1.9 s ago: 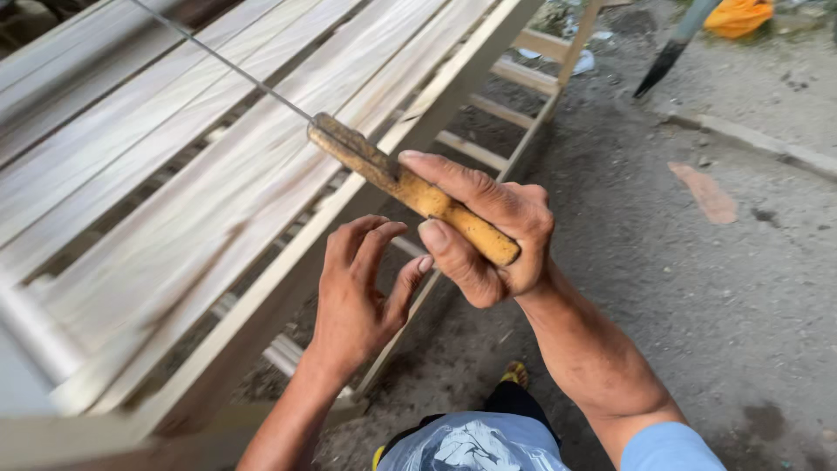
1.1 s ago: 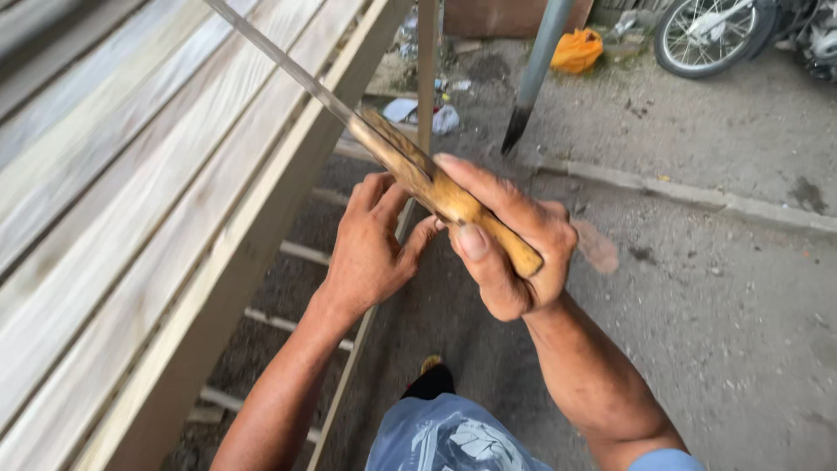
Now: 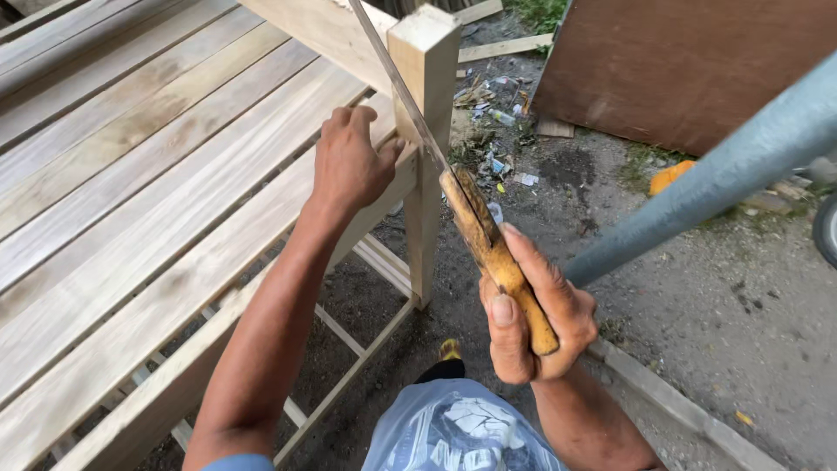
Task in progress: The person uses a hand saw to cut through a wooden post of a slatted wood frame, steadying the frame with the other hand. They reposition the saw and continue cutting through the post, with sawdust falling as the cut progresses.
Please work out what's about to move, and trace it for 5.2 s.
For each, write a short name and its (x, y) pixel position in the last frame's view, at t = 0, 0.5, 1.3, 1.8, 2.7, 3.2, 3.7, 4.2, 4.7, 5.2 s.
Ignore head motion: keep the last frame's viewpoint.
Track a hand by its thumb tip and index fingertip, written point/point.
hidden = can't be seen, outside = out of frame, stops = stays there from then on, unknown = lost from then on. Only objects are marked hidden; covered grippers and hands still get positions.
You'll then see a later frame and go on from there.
hand saw with wooden handle: (455, 186) (521, 92) (551, 66) (544, 56) (533, 76) (524, 104) (542, 95) (537, 111) (532, 115) (502, 88)
long pale wooden slat: (183, 281) (228, 264) (237, 251) (255, 221) (300, 181) (295, 188) (303, 173) (288, 183) (299, 174) (314, 160)
left hand: (396, 142)/(371, 119) (372, 132)/(359, 120) (433, 103)/(399, 77) (430, 97)/(404, 70) (432, 32)/(422, 60) (427, 36)/(416, 65) (440, 28)/(429, 55) (444, 33)/(433, 63) (444, 32)/(435, 56) (441, 32)/(435, 53)
right hand: (505, 289)/(515, 230) (570, 162)/(570, 116) (604, 118)/(592, 85) (592, 105)/(582, 76) (583, 117)/(569, 91) (583, 152)/(564, 121) (594, 130)/(576, 100) (596, 144)/(580, 116) (580, 148)/(562, 119) (558, 134)/(545, 105)

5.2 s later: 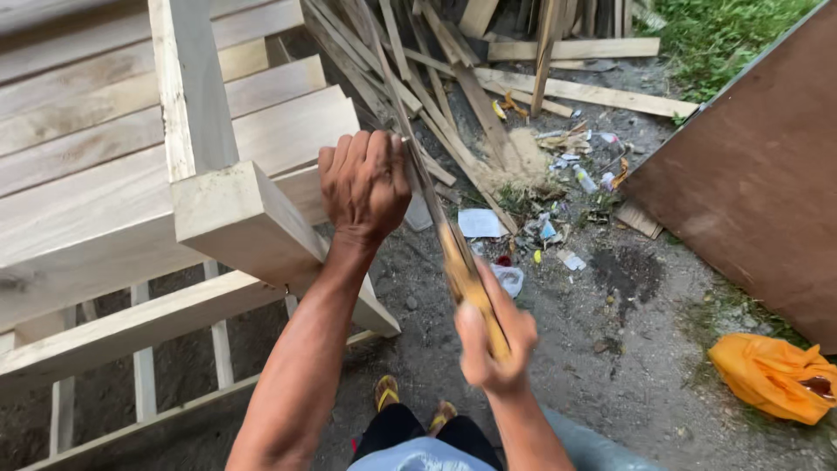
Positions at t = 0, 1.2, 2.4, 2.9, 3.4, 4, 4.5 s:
hand saw with wooden handle: (445, 229) (460, 278) (474, 308) (472, 307) (465, 289) (452, 226) (434, 196)
long pale wooden slat: (111, 262) (96, 261) (100, 263) (99, 260) (97, 257) (93, 259) (87, 254)
left hand: (396, 136)/(389, 154) (397, 136)/(386, 158) (399, 135)/(391, 153) (397, 132)/(387, 153) (398, 131)/(388, 151) (395, 128)/(387, 147) (401, 137)/(391, 135)
right hand: (479, 320)/(489, 273) (490, 353)/(498, 307) (509, 390)/(517, 342) (488, 374)/(494, 318) (500, 358)/(505, 316) (481, 308)/(481, 265) (461, 261)/(463, 228)

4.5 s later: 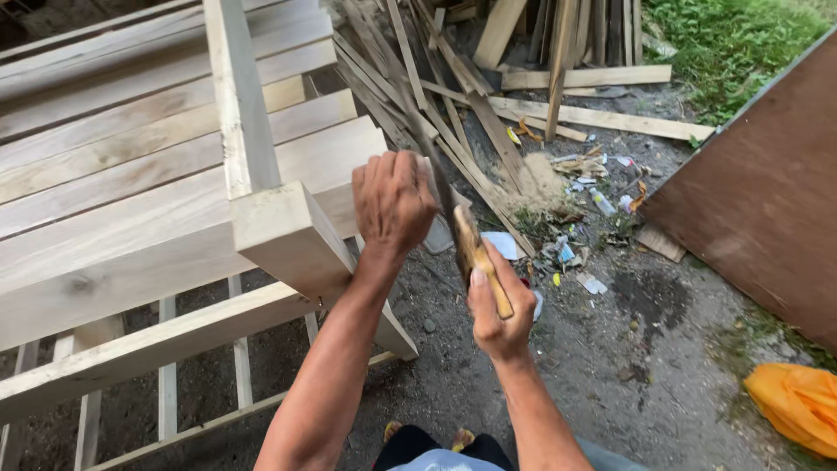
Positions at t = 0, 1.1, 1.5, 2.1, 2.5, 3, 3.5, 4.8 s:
hand saw with wooden handle: (458, 216) (453, 192) (459, 200) (424, 284) (436, 249) (423, 249) (432, 184) outside
long pale wooden slat: (144, 268) (61, 307) (58, 317) (32, 333) (77, 321) (63, 328) (69, 337) (213, 183)
left hand: (427, 161)/(418, 159) (237, 292)/(193, 240) (228, 293)/(203, 249) (212, 316)/(188, 261) (287, 280)/(255, 232) (250, 297)/(221, 248) (261, 283)/(246, 259) outside
right hand: (484, 279)/(486, 246) (433, 208)/(441, 215) (445, 209)/(447, 190) (409, 222)/(404, 207) (405, 240)/(396, 238) (403, 257)/(401, 252) (427, 237)/(426, 239) outside

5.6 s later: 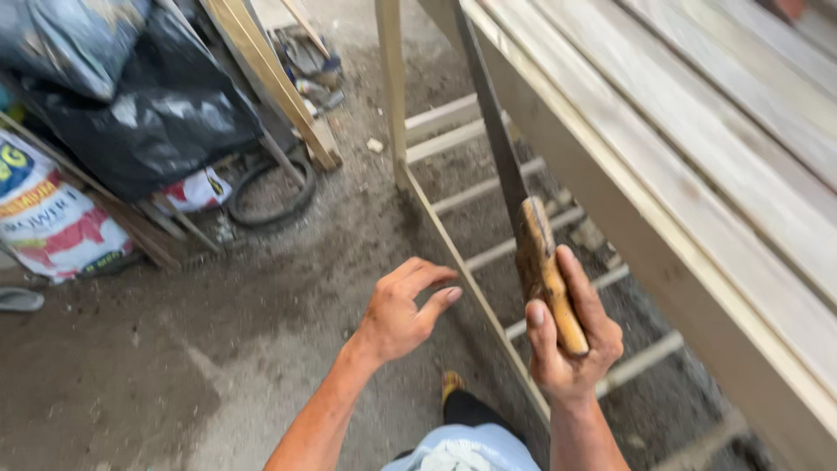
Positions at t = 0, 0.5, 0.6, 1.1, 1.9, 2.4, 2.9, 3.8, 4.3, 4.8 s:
hand saw with wooden handle: (527, 209) (413, 21) outside outside outside outside outside outside outside outside
long pale wooden slat: (654, 177) (654, 177) (654, 177) (654, 177) outside outside (503, 15) outside outside outside
left hand: (453, 292)/(451, 275) (337, 109)/(339, 109) (313, 63)/(315, 67) outside outside outside outside outside outside outside
right hand: (537, 298)/(572, 254) (412, 84)/(440, 55) (394, 55)/(422, 31) outside outside outside outside outside outside outside

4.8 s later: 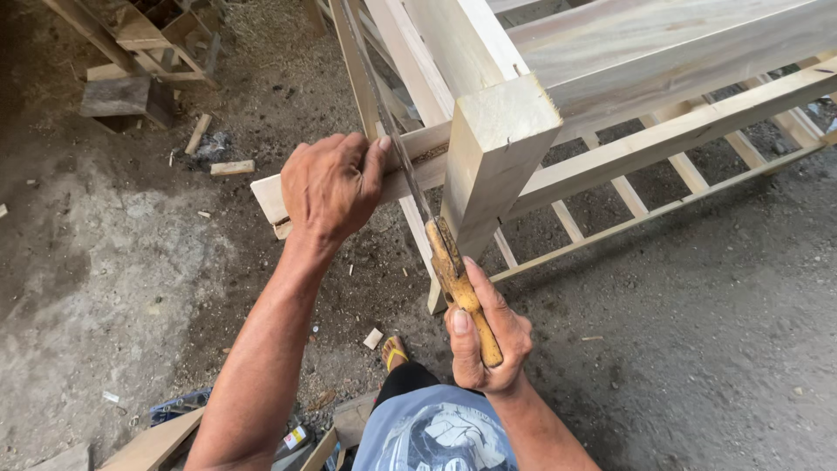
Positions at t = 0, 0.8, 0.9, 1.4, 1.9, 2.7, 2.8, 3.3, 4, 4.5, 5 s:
hand saw with wooden handle: (432, 225) (453, 291) (428, 216) (430, 232) (454, 293) (428, 229) (432, 240) (437, 234) (462, 290) (459, 285) (435, 278)
long pale wooden slat: (641, 81) (632, 85) (638, 79) (639, 88) (637, 86) (626, 86) (625, 91) (629, 86) (639, 81) (634, 83) (644, 72)
left hand: (386, 141)/(363, 172) (387, 135)/(362, 162) (386, 133)/(361, 163) (372, 130)/(359, 158) (368, 126)/(356, 161) (368, 130)/(355, 156) (362, 128)/(351, 159) (402, 116)/(393, 101) (440, 164)/(441, 132) (449, 145)/(448, 113) (456, 134)/(439, 118)
right hand: (466, 313)/(475, 266) (482, 369)/(490, 317) (465, 324)/(474, 274) (469, 328)/(476, 276) (487, 373)/(496, 324) (470, 323)/(474, 280) (469, 327)/(477, 284) (477, 321)/(481, 274) (500, 374)/(509, 317) (490, 377)/(502, 320) (466, 392)/(486, 341)

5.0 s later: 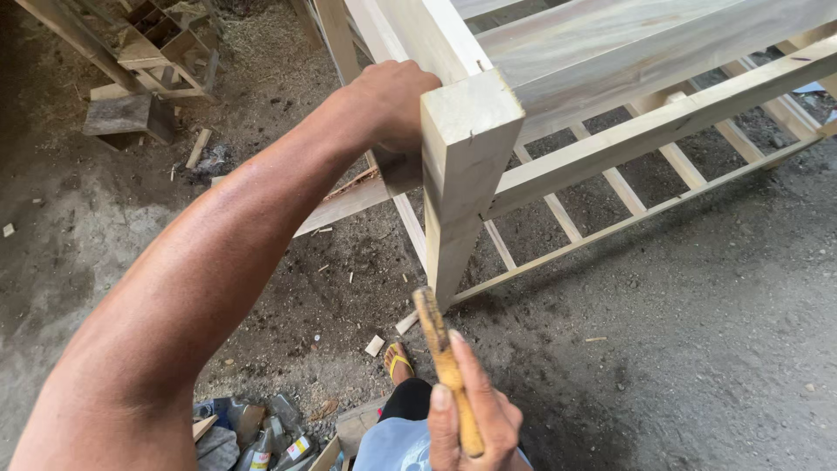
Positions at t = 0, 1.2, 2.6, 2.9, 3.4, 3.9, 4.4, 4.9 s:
hand saw with wooden handle: (418, 277) (421, 274) (436, 303) (445, 331) (437, 322) (419, 276) (409, 298) (400, 242)
long pale wooden slat: (621, 68) (611, 87) (604, 92) (615, 72) (600, 93) (603, 88) (605, 89) (657, 73)
left hand: (438, 136)/(422, 120) (436, 143)/(426, 110) (414, 161)/(422, 125) (414, 161)/(420, 131) (426, 167)/(421, 131) (415, 168)/(417, 134) (416, 172)/(413, 156) (315, 153)/(315, 115)
right hand: (451, 391)/(471, 339) (456, 376)/(471, 324) (468, 392)/(481, 345) (480, 415)/(496, 362) (473, 416)/(484, 361) (452, 366)/(464, 324) (445, 379)/(450, 338) (470, 340)/(468, 286)

